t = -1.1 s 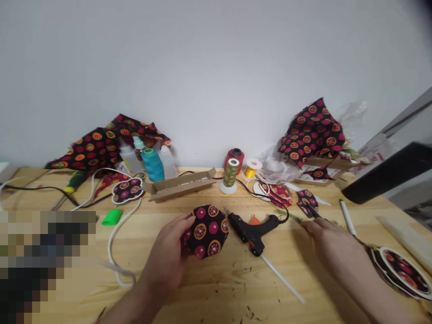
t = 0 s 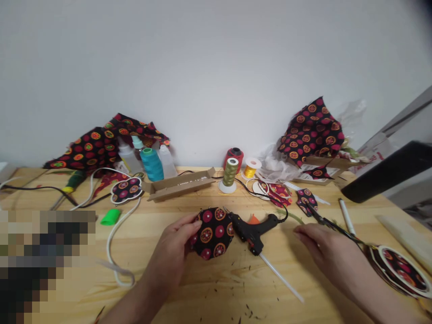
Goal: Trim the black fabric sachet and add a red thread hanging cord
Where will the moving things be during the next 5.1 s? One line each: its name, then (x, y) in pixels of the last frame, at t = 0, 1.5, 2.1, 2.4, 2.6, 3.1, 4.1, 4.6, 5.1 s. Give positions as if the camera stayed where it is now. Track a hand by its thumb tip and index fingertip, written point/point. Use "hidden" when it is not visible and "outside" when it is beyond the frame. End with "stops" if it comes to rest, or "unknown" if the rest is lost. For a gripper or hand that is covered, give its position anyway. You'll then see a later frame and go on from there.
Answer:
round black patterned fabric sachet: (212, 233) (217, 261) (212, 258) stops
green tassel with yellow cord: (299, 223) (284, 233) (282, 239) stops
left hand: (204, 221)/(211, 214) (208, 235)/(212, 237) (205, 232)/(209, 236) (205, 232)/(209, 237) (205, 232)/(209, 237) (206, 230)/(210, 236) (206, 231)/(210, 236) (203, 226)/(206, 237) (202, 226)/(205, 226)
right hand: (302, 231)/(298, 234) (280, 213)/(284, 227) (259, 194)/(257, 197) (244, 198)/(247, 193) (246, 196)/(248, 199) (233, 164)/(233, 171) (237, 191)/(234, 194) (277, 182)/(274, 185) (250, 159)/(241, 148)

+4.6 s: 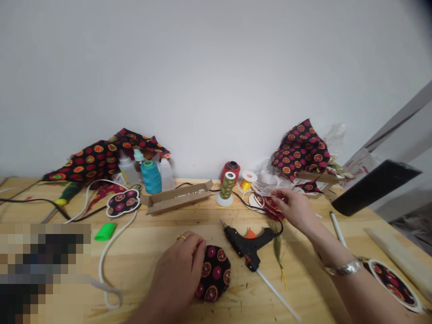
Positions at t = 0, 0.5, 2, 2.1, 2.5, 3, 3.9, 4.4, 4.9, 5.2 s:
large red thread spool: (230, 170) (230, 170) (205, 220) (203, 224) (200, 227) (194, 225) (191, 234) (197, 224) (208, 224) (208, 227)
black hot glue gun: (246, 246) (246, 246) (246, 246) (246, 246) (246, 246) (244, 243) (258, 224) stops
left hand: (201, 240)/(205, 252) (201, 240)/(203, 240) unknown
right hand: (273, 195)/(270, 198) (247, 173)/(239, 162) (213, 221)/(217, 179) (210, 225)/(213, 184) (200, 234)/(202, 192) (248, 255)/(240, 226) unknown

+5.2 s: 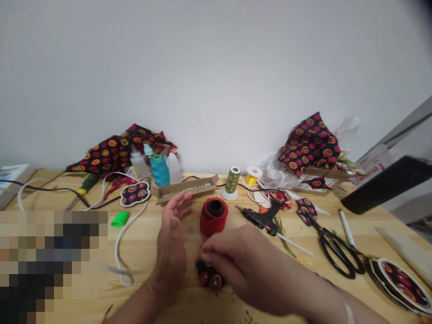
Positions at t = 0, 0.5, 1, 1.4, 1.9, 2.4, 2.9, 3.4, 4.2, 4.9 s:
large red thread spool: (214, 218) (214, 218) (215, 217) (215, 218) (215, 217) (217, 222) (221, 228) (222, 236) (221, 213) (219, 215)
length of red thread: hidden (251, 144) (295, 196) (190, 260) (259, 271) (303, 267) (285, 251) (290, 274) (264, 288) (232, 272)
left hand: (175, 213)/(185, 195) (185, 214)/(193, 197) (196, 210)/(204, 200) (194, 208)/(205, 198) (200, 208)/(211, 197) (204, 215)/(210, 205) (208, 218)/(216, 214) (201, 217)/(212, 217) (211, 219)/(200, 201) (241, 281)/(244, 265)
right hand: (211, 255)/(214, 275) (272, 105)/(259, 108) unknown

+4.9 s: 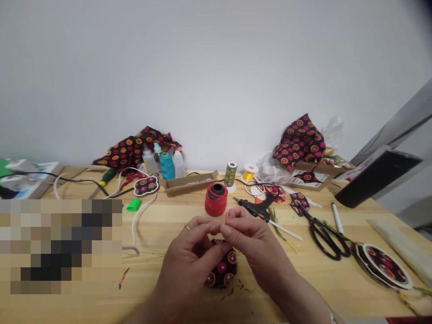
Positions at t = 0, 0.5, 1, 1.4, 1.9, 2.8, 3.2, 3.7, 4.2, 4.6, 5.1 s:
length of red thread: (221, 230) (219, 232) (213, 221) (207, 178) (200, 139) (220, 146) (224, 181) (215, 201) (220, 201) (215, 189) (214, 187)
left hand: (229, 240)/(231, 228) (208, 234)/(210, 252) (196, 218)/(199, 226) (196, 187)/(202, 192) (204, 165)/(205, 174) (206, 177)/(210, 184) (208, 188)/(209, 200) (215, 197)/(220, 209) (215, 197)/(220, 204) (215, 190)/(220, 197) (217, 191)/(218, 198)
right hand: (221, 227)/(216, 237) (242, 212)/(235, 207) (225, 223)/(229, 235) (204, 165)/(213, 183) (194, 109)/(201, 117) (233, 118)/(232, 125) (245, 178)/(236, 176) (219, 200)/(214, 203) (226, 202)/(227, 207) (217, 184)/(218, 187) (217, 178)/(217, 182)

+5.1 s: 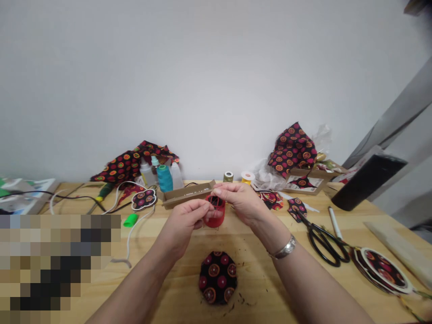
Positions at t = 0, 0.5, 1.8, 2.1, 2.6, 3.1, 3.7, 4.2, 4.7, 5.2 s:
length of red thread: (211, 200) (211, 197) (195, 222) (199, 218) (211, 213) (219, 210) (207, 219) (203, 233) (194, 227) (206, 234)
left hand: (214, 203)/(216, 211) (207, 205)/(210, 203) (183, 209)/(183, 211) (197, 220)/(202, 229) (206, 227)/(208, 240) (208, 228)/(208, 244) (204, 220)/(211, 224) (206, 221)/(211, 226) (193, 212)/(197, 213) (203, 223)/(212, 226)
right hand: (213, 191)/(213, 195) (216, 185)/(216, 193) (216, 229)/(212, 236) (205, 216)/(205, 231) (219, 198)/(223, 206) (231, 186)/(235, 192) (217, 209)/(212, 210) (208, 240)/(200, 245) (227, 236)/(226, 244) (208, 227)/(199, 219)

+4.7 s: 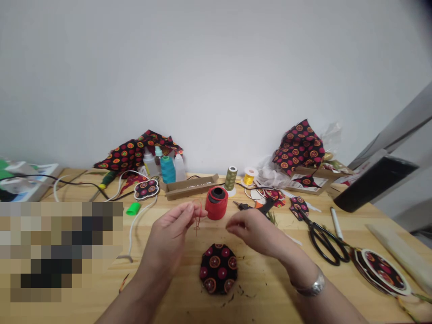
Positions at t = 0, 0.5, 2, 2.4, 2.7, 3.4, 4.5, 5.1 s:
length of red thread: (198, 219) (210, 226) (213, 265) (214, 264) (216, 265) (232, 296) stops
left hand: (197, 204)/(201, 205) (207, 215)/(215, 218) (219, 241)/(223, 251) (217, 238)/(220, 248) (218, 242)/(219, 240) (216, 243)/(216, 235) (216, 242)/(207, 232) (217, 244)/(219, 240)
right hand: (229, 229)/(228, 237) (212, 219)/(203, 211) (224, 277)/(221, 292) (222, 279)/(217, 289) (222, 277)/(217, 286) (228, 238)/(213, 231) (216, 236)/(212, 245) (219, 232)/(214, 241)

